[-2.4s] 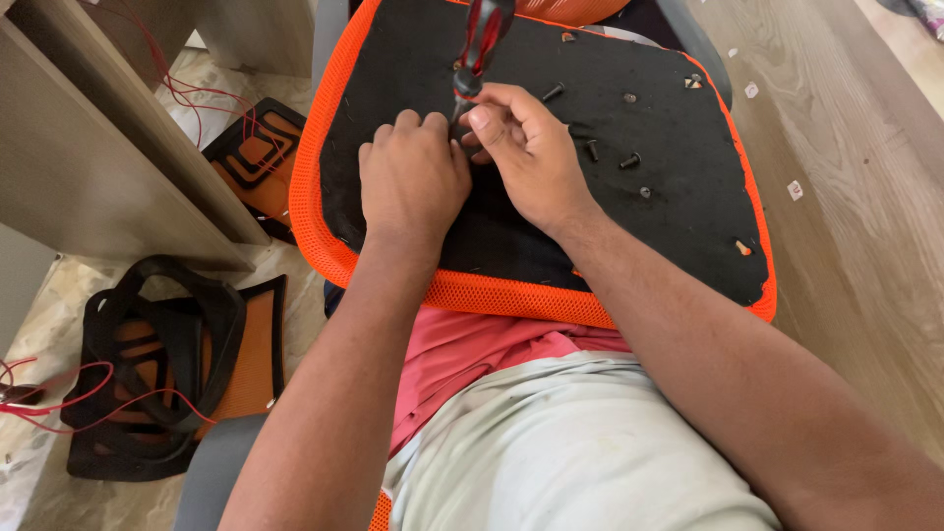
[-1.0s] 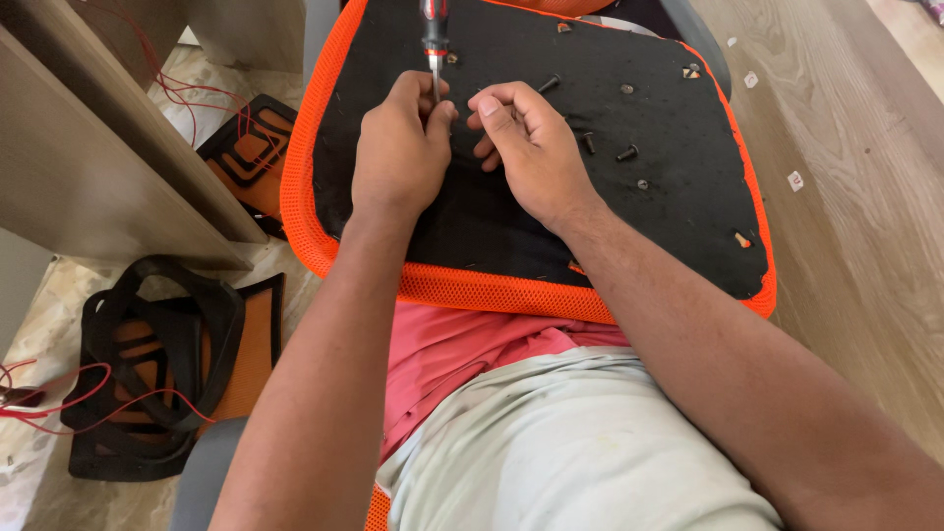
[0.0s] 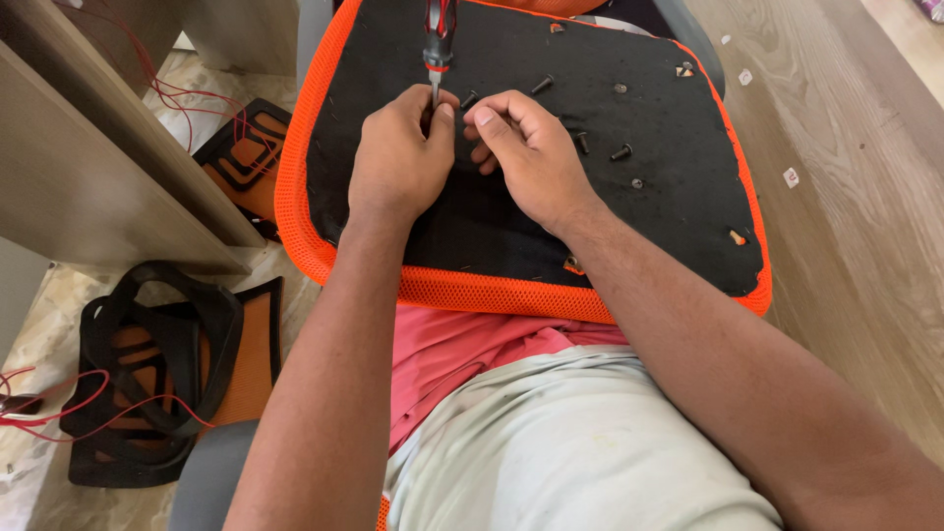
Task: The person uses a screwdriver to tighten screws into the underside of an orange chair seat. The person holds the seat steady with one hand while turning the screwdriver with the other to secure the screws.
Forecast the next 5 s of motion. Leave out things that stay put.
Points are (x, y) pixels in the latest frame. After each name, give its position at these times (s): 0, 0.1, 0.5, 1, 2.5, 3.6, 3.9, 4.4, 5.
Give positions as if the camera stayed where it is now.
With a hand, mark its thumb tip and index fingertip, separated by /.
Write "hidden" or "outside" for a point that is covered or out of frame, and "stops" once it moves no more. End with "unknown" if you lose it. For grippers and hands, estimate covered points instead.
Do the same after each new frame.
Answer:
red and black screwdriver: (437, 50) (436, 52) (430, 57) (400, 57) (448, 56) (506, 74) (545, 115) (534, 109) (526, 99)
left hand: (445, 107)/(447, 110) (441, 108)/(448, 111) (448, 95)/(427, 105) (434, 99)/(423, 115) (450, 101)/(447, 103) (461, 126)/(461, 124) (467, 133)/(462, 135) (449, 122)/(439, 129) (440, 115)/(440, 118)
right hand: (485, 114)/(469, 122) (486, 114)/(470, 121) (486, 114)/(470, 122) (484, 117)/(468, 127) (481, 123)/(466, 129) (478, 127)/(465, 137) (487, 124)/(475, 125) (473, 165)/(455, 123) (475, 143)/(491, 160)

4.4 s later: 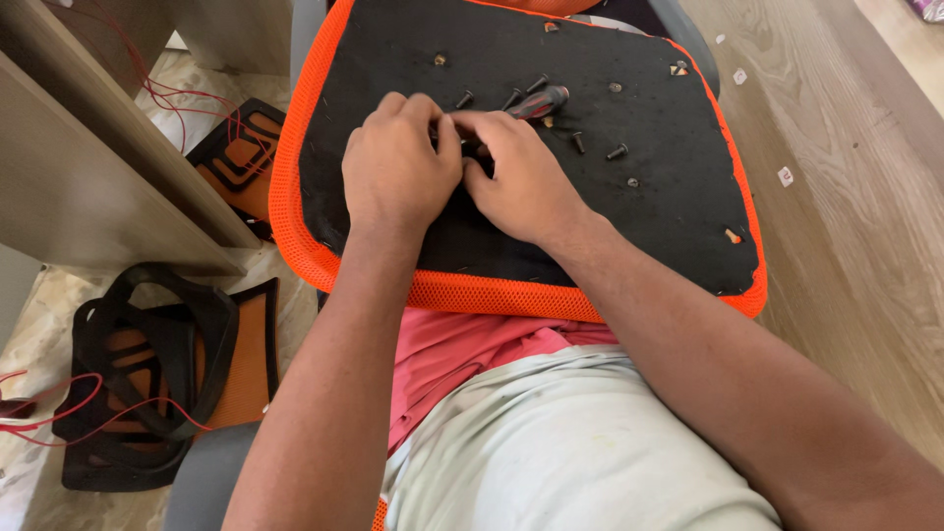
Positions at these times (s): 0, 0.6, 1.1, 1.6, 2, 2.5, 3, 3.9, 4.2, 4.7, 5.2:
left hand: (443, 121)/(433, 128) (434, 114)/(433, 117) (433, 107)/(434, 110) (431, 107)/(431, 110) (429, 106)/(430, 107) (424, 105)/(423, 109) (445, 113)/(443, 115) (453, 126)/(445, 130) (435, 114)/(435, 119) (430, 111)/(430, 114) (452, 118)/(448, 119)
right hand: (467, 164)/(449, 122) (469, 142)/(485, 159) stops

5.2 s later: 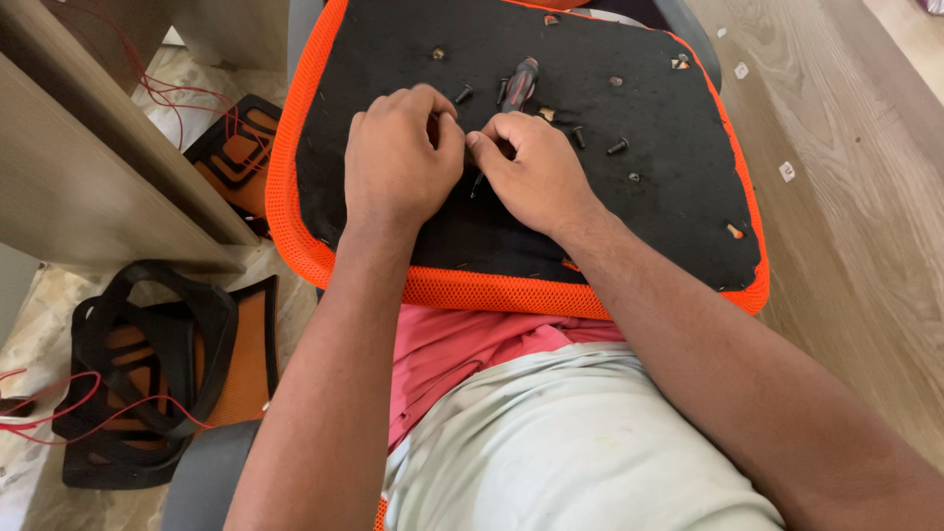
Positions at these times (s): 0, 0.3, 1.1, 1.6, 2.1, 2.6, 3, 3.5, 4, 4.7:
left hand: (448, 114)/(443, 116) (429, 107)/(426, 111) (412, 96)/(412, 104) (415, 97)/(415, 105) (420, 103)/(423, 109) (414, 96)/(411, 102) (447, 118)/(446, 123) (409, 90)/(406, 96) (433, 105)/(433, 108) (431, 105)/(429, 108)

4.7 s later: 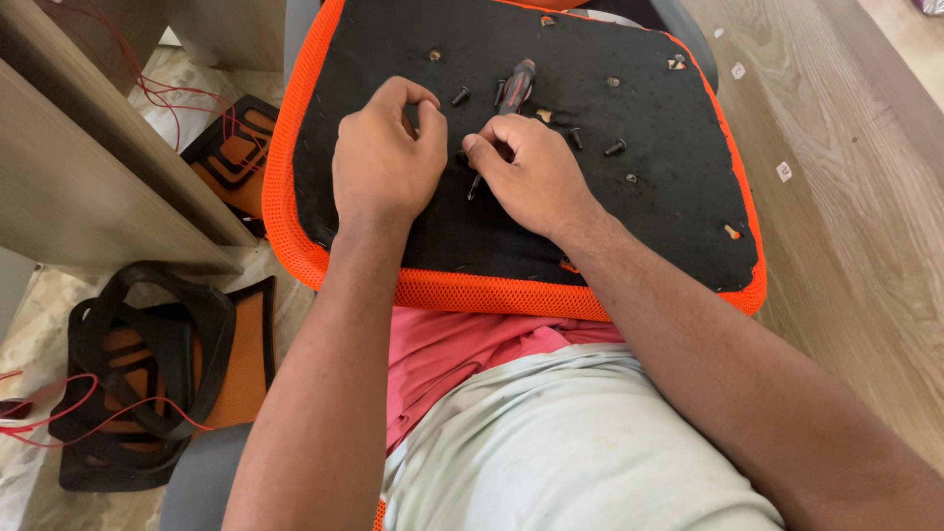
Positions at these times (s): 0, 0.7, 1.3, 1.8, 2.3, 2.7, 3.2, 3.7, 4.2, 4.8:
left hand: (427, 108)/(426, 111) (440, 118)/(440, 122) (449, 128)/(445, 133) (451, 134)/(448, 135) (438, 117)/(430, 121) (427, 105)/(422, 108) (450, 123)/(446, 127) (428, 107)/(427, 111) (448, 124)/(445, 129) (451, 117)/(444, 120)

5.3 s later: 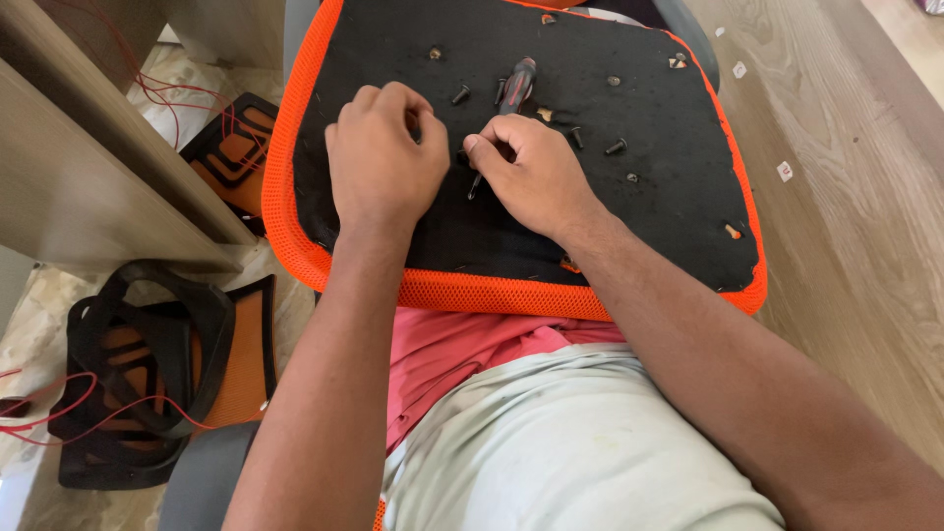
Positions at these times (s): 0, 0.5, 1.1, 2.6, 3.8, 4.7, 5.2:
red and black screwdriver: (515, 93) (515, 93) (516, 96) (487, 129) (478, 132) (478, 135) (515, 103)
left hand: (424, 112)/(421, 115) (437, 134)/(418, 129) (439, 152)/(430, 142) (439, 137)/(424, 136) (439, 140)/(417, 140) (447, 136)/(407, 138) (440, 140)/(437, 141)
right hand: (471, 144)/(481, 165) (467, 148)/(480, 162) (468, 173)/(468, 144) (504, 160)/(509, 128) (499, 165)/(502, 135) (502, 173)/(506, 137) (528, 134)/(525, 114)

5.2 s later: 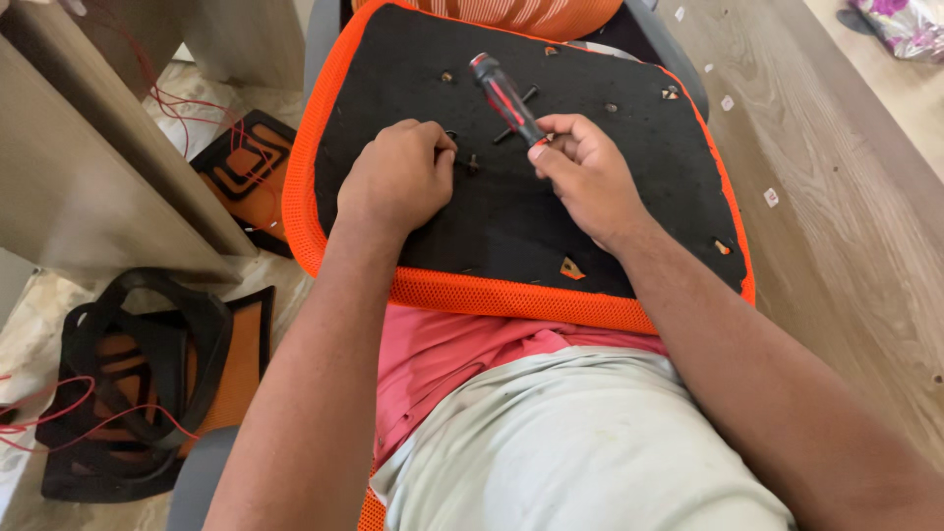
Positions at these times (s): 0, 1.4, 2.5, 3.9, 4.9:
red and black screwdriver: (522, 121) (679, 134) (719, 139) (724, 107) (697, 87)
orange chair seat with black underside: (519, 168) (504, 161) (496, 150) (509, 157) (511, 155)
left hand: (450, 153)/(447, 154) (616, 237)/(605, 225) (615, 196)/(611, 177) (603, 208)/(602, 188) (584, 195)/(590, 187)
right hand: (534, 150)/(532, 131) (664, 153)/(657, 165) (710, 143)/(690, 161) (665, 144)/(665, 136) (648, 141)/(636, 135)

